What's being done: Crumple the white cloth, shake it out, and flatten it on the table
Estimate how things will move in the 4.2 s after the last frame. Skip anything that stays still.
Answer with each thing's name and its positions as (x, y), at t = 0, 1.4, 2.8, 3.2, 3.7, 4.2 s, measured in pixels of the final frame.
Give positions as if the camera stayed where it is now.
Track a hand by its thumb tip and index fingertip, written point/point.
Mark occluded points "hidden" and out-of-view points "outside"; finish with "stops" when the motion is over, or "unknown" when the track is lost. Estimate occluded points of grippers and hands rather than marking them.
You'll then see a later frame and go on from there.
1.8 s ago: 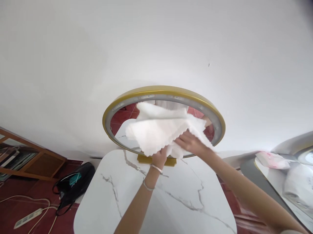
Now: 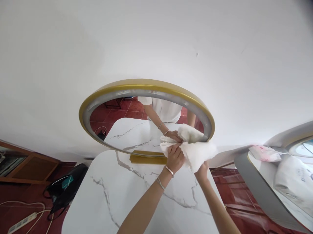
white cloth: (195, 153) (189, 189) (228, 225) (190, 196) (185, 184) (194, 180)
left hand: (183, 152)/(186, 152) (175, 188)/(174, 182) (167, 186)/(164, 188) (173, 172)/(177, 166) (178, 159)/(177, 154) (191, 161)/(191, 152)
right hand: (192, 161)/(189, 154) (208, 187)/(208, 186) (279, 200)/(286, 186) (200, 173)/(201, 166) (180, 161)/(180, 153) (196, 161)/(194, 153)

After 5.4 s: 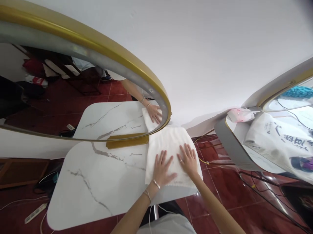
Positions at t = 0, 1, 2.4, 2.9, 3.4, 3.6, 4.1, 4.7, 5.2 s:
white cloth: (172, 157) (152, 175) (82, 184) (88, 193) (106, 178) (108, 198) (137, 176) (165, 185) (159, 190)
left hand: (176, 174)/(173, 157) (143, 154)/(141, 144) (73, 172)/(67, 167) (78, 194)/(70, 188) (101, 167)/(97, 159) (102, 184)/(99, 174) (131, 160)/(128, 151) (144, 159)/(145, 155) (139, 168)/(146, 169)
right hand: (179, 156)/(180, 146) (156, 160)/(161, 150) (75, 180)/(73, 167) (88, 219)/(80, 206) (109, 178)/(102, 173) (112, 200)/(102, 193) (138, 171)/(134, 162) (166, 183)/(164, 172) (150, 166)/(146, 165)

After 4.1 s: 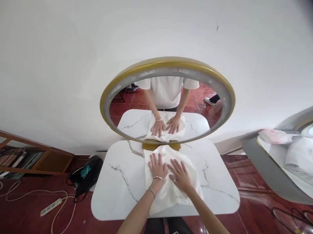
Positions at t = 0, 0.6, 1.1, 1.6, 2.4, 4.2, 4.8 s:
white cloth: (170, 180) (200, 195) (201, 196) (180, 214) (151, 159) (132, 88) (146, 146)
left hand: (163, 164)/(160, 155) (177, 164)/(177, 161) (178, 171)/(184, 173) (178, 175)/(185, 181) (93, 142)/(95, 142) (107, 111)/(108, 106) unknown
right hand: (171, 175)/(167, 165) (200, 194)/(199, 181) (189, 170)/(185, 168) (191, 185)/(187, 179) (192, 136)/(189, 133) (136, 108)/(137, 104) (141, 138)/(143, 133)

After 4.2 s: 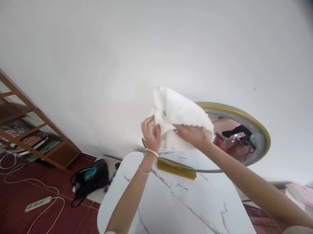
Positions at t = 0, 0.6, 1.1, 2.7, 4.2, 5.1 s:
white cloth: (179, 112) (172, 164) (187, 107) (240, 136) (206, 120) (165, 176)
right hand: (175, 127)/(173, 123) (170, 154)/(170, 149) (194, 122)/(189, 118) unknown

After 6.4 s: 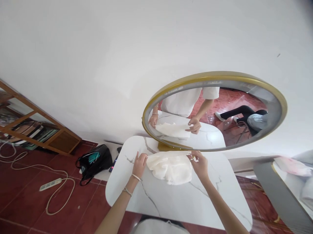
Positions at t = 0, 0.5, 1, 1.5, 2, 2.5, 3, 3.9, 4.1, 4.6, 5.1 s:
white cloth: (170, 166) (184, 169) (204, 179) (211, 189) (255, 209) (229, 189) (211, 181) (216, 176) (219, 180) (216, 191) (218, 179)
left hand: (147, 157)/(149, 157) (155, 162)/(155, 157) (159, 162)/(159, 163) (164, 176)/(166, 181) (196, 197)/(195, 190) (201, 159)/(200, 150) (198, 159)/(196, 151) unknown
right hand: (189, 154)/(189, 156) (202, 155)/(203, 156) (231, 170)/(234, 171) (262, 194)/(254, 186) outside (248, 164)/(246, 158) (202, 163)/(197, 155) (215, 154)/(215, 149) (220, 163)/(222, 156) (222, 187)/(223, 175) (224, 174)/(222, 165)

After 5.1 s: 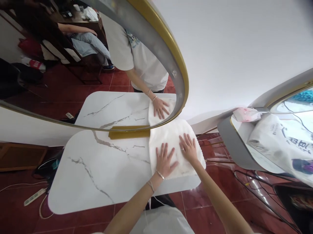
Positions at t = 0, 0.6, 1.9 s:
white cloth: (175, 151) (174, 170) (119, 165)
left hand: (178, 162)/(175, 148) (165, 156)/(163, 149) (114, 147)/(108, 140)
right hand: (181, 144)/(180, 136) (181, 164)/(186, 153) (118, 153)/(117, 142)

